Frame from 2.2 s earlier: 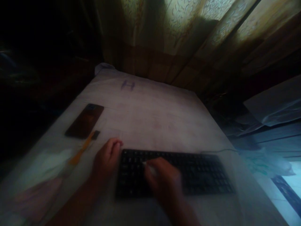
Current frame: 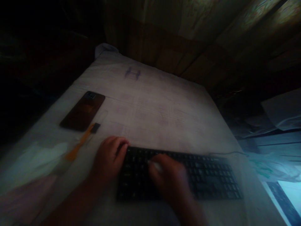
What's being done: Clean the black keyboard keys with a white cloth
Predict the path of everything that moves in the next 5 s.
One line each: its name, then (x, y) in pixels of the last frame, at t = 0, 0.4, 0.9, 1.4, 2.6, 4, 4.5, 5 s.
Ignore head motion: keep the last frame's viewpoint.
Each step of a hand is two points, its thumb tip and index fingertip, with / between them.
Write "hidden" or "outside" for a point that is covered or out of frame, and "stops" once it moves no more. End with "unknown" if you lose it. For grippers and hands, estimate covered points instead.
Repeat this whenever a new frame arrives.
small white cloth: (157, 166) (157, 164) (155, 165) (166, 164) (162, 168) (168, 167) (168, 165) (180, 167)
right hand: (154, 162)/(150, 166) (154, 159)/(150, 162) (153, 161)/(150, 164) (164, 158)/(160, 161) (160, 163)/(156, 166) (165, 163)/(161, 166) (164, 162)/(161, 164) (176, 162)/(172, 164)

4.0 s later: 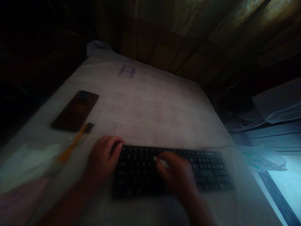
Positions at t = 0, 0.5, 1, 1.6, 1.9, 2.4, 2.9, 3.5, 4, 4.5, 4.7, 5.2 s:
small white cloth: (163, 163) (163, 162) (175, 162) (169, 161) (169, 165) (168, 163) (176, 164) (173, 160) (175, 160) (183, 163) (179, 162) (178, 164)
right hand: (160, 160)/(156, 162) (159, 159)/(156, 161) (170, 159)/(167, 160) (165, 158)/(160, 158) (166, 162)/(161, 163) (165, 160)/(160, 161) (173, 160)/(169, 162) (169, 157)/(166, 157) (171, 156)/(167, 156) (179, 159)/(175, 158) (176, 158)/(171, 157) (175, 160)/(170, 160)

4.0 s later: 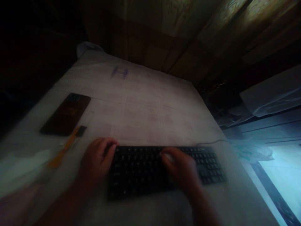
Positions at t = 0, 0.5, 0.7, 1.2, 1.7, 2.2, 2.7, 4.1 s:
small white cloth: (169, 158) (177, 160) (173, 159) (172, 161) (176, 164) (142, 177) (137, 178) (150, 178)
left hand: (113, 145)/(115, 145) (113, 144)/(115, 144) (113, 144)/(115, 144) (114, 144)/(115, 144) (114, 145)/(115, 144) (114, 146)/(116, 146) (114, 146)/(116, 145) (138, 182)/(138, 180)
right hand: (165, 154)/(161, 154) (173, 156)/(169, 156) (170, 156)/(165, 155) (169, 158)/(165, 158) (171, 161)/(167, 158) (139, 174)/(134, 176) (135, 175)/(131, 180) (141, 178)/(141, 182)

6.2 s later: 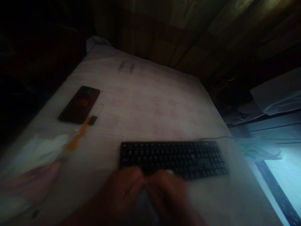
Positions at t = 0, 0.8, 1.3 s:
small white cloth: (153, 178) (146, 178) (141, 165)
left hand: (145, 178)/(138, 195) (140, 170)/(133, 184) (115, 144)/(114, 148)
right hand: (149, 183)/(145, 190) (141, 175)/(137, 179) (141, 162)/(138, 170)

